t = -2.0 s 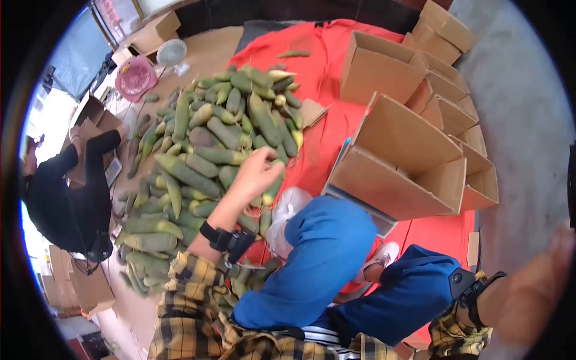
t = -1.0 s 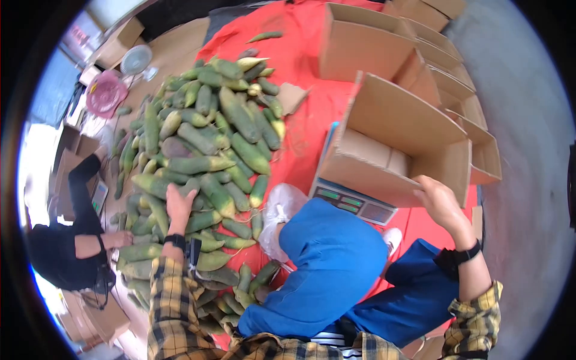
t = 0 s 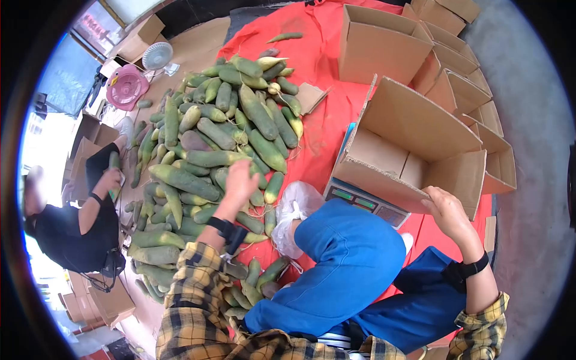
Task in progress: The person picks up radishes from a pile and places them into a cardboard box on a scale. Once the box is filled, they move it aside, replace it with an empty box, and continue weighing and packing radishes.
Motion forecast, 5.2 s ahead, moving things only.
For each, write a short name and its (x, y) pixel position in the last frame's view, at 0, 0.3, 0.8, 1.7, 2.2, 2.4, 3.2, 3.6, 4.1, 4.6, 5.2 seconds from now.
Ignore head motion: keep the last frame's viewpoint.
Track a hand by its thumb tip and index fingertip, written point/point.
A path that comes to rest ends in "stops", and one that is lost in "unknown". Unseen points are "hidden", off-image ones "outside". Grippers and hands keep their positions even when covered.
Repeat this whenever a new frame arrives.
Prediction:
green radish: (398, 166) (386, 175) (386, 175) hidden hidden hidden hidden hidden hidden hidden hidden
green radish with pale tip: (214, 158) (223, 158) (228, 160) (410, 167) stops
thick radish with pale tip: (155, 255) (155, 255) (155, 255) (155, 255) (155, 255) (155, 255) (207, 229) (425, 141) (406, 154) (394, 161) (394, 161)
left hand: (255, 172)/(248, 163) (214, 157)/(214, 147) (220, 177)/(214, 158) (359, 196)/(359, 179) (251, 269)/(245, 258) (212, 260)/(206, 248) (208, 257)/(178, 225) (451, 182)/(453, 130) (421, 198)/(420, 174) (188, 239)/(186, 233) (171, 250)/(170, 235)

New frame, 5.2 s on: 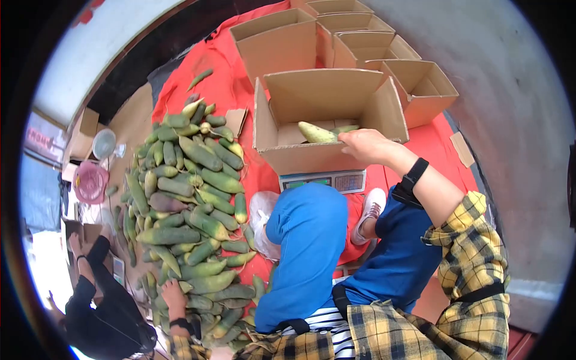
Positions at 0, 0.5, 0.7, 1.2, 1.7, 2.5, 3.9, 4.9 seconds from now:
open cardboard box: (326, 120) (332, 120) (335, 121) (331, 123) (317, 128) (327, 125) (310, 126) (332, 121)
long green radish: (171, 290) (183, 192) (254, 109) (330, 121) stops
dark green radish: hidden hidden hidden hidden (180, 323) (166, 301) (320, 125) (320, 125)
stubby green radish: hidden hidden hidden hidden hidden hidden (182, 300) (213, 212)
left hand: (181, 296)/(174, 284) (155, 224)/(142, 207) (233, 121)/(221, 109) (252, 253)/(243, 241) (247, 304)/(236, 296) (177, 303)/(162, 295) (191, 300)/(186, 293) (221, 226)/(201, 200)

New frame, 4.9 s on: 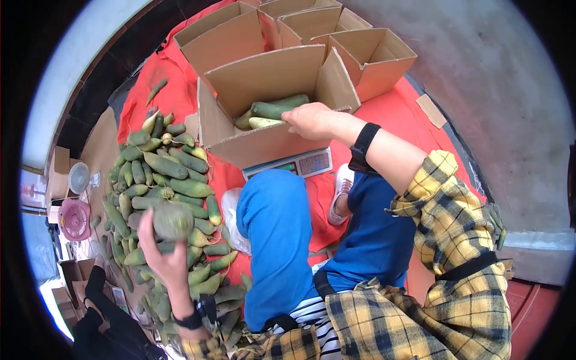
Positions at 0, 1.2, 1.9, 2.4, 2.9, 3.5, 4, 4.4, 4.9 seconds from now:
open cardboard box: (275, 103) (251, 118) (254, 122) (272, 106) (277, 105) (274, 105) (265, 117) (258, 116) (264, 110)
stubby green radish: (173, 220) hidden hidden (313, 102) stops
large green radish: hidden (192, 333) (195, 334) (172, 319) (161, 111) (238, 127) stops
left hand: (180, 233)/(153, 211) (212, 300)/(201, 290) (204, 333)/(194, 326) (184, 322)/(164, 323) (125, 137)/(118, 127) (212, 167)/(203, 152) (239, 309)/(229, 303) (213, 296)/(201, 284) (209, 293)/(202, 280)
right hand: (293, 132)/(293, 123) (288, 131)/(284, 119) (292, 127)/(286, 112) (293, 130)/(292, 121) (292, 133)/(291, 124) (290, 138)/(289, 131) (290, 133)/(289, 122) stops

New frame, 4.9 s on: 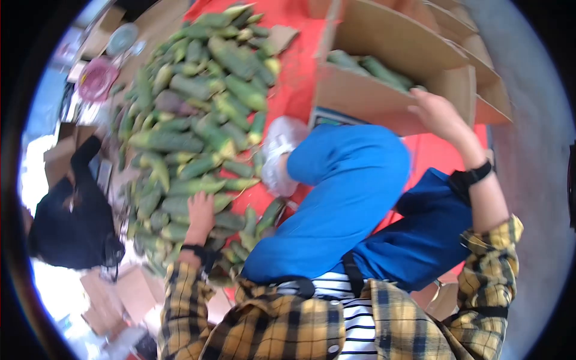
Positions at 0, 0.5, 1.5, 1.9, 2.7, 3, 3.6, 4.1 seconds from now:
long curved green radish: hidden hidden (243, 222) (201, 132) (377, 54) stops
left hand: (209, 212)/(210, 195) (231, 218)/(225, 201) (255, 231)/(245, 216) (169, 166)/(134, 131) (273, 188)/(266, 173) (248, 228)/(240, 220) (253, 238)/(246, 231) (250, 241)/(244, 236)
right hand: (413, 107)/(414, 95) (410, 107)/(412, 95) (411, 109)/(417, 105) (409, 112)/(411, 105) (412, 112)/(414, 106) (452, 119)/(452, 94) (404, 318)/(397, 331) (384, 171)/(373, 147)

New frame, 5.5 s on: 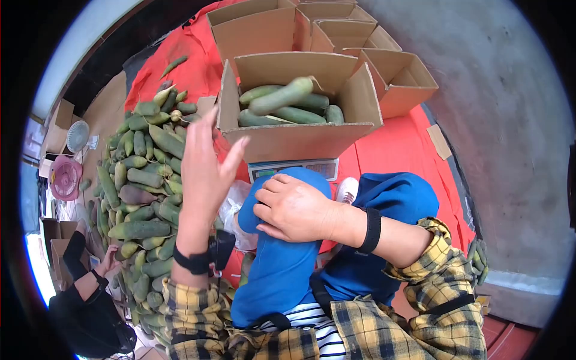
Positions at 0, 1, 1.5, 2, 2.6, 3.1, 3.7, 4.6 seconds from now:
pale green radish: (281, 96) hidden hidden (290, 111) stops
small purplish radish: (250, 268) (250, 268) (250, 268) (245, 260) (208, 252) (201, 239) (192, 253) hidden
left hand: (239, 146)/(216, 120) (244, 310)/(232, 309) (243, 288)/(231, 276) (252, 277)/(249, 264) (216, 265)/(201, 255) (198, 252)/(193, 242) (225, 269)/(215, 254) (215, 204)/(204, 184)
right hand: (264, 227)/(269, 213) (251, 225)/(239, 213) (244, 227)/(231, 215) (248, 225)/(238, 211) (254, 224)/(256, 215) (255, 222)/(252, 211) (263, 206)/(253, 184) outside

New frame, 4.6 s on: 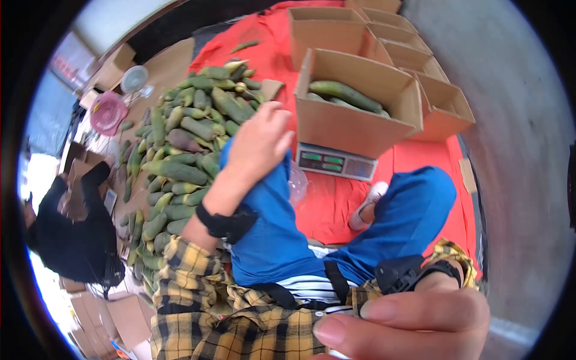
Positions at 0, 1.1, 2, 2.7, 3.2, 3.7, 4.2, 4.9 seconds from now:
cardboard box with a few radishes: hidden hidden (447, 245) (432, 298) (438, 310) (432, 315) (434, 314) (430, 279)
left hand: (289, 135)/(287, 116) (292, 131)/(294, 107) (352, 82)/(343, 73) (353, 76)/(344, 66) (345, 76)/(338, 67) (349, 86)/(345, 78) (331, 68)/(324, 61) (303, 87)/(295, 86)
right hand: (363, 303)/(371, 292) (453, 255)/(460, 249) (455, 268)/(440, 258) (409, 247)/(410, 243) (408, 272)/(408, 271) (402, 285)/(402, 284) (404, 270)/(405, 270) (426, 111)/(432, 125)

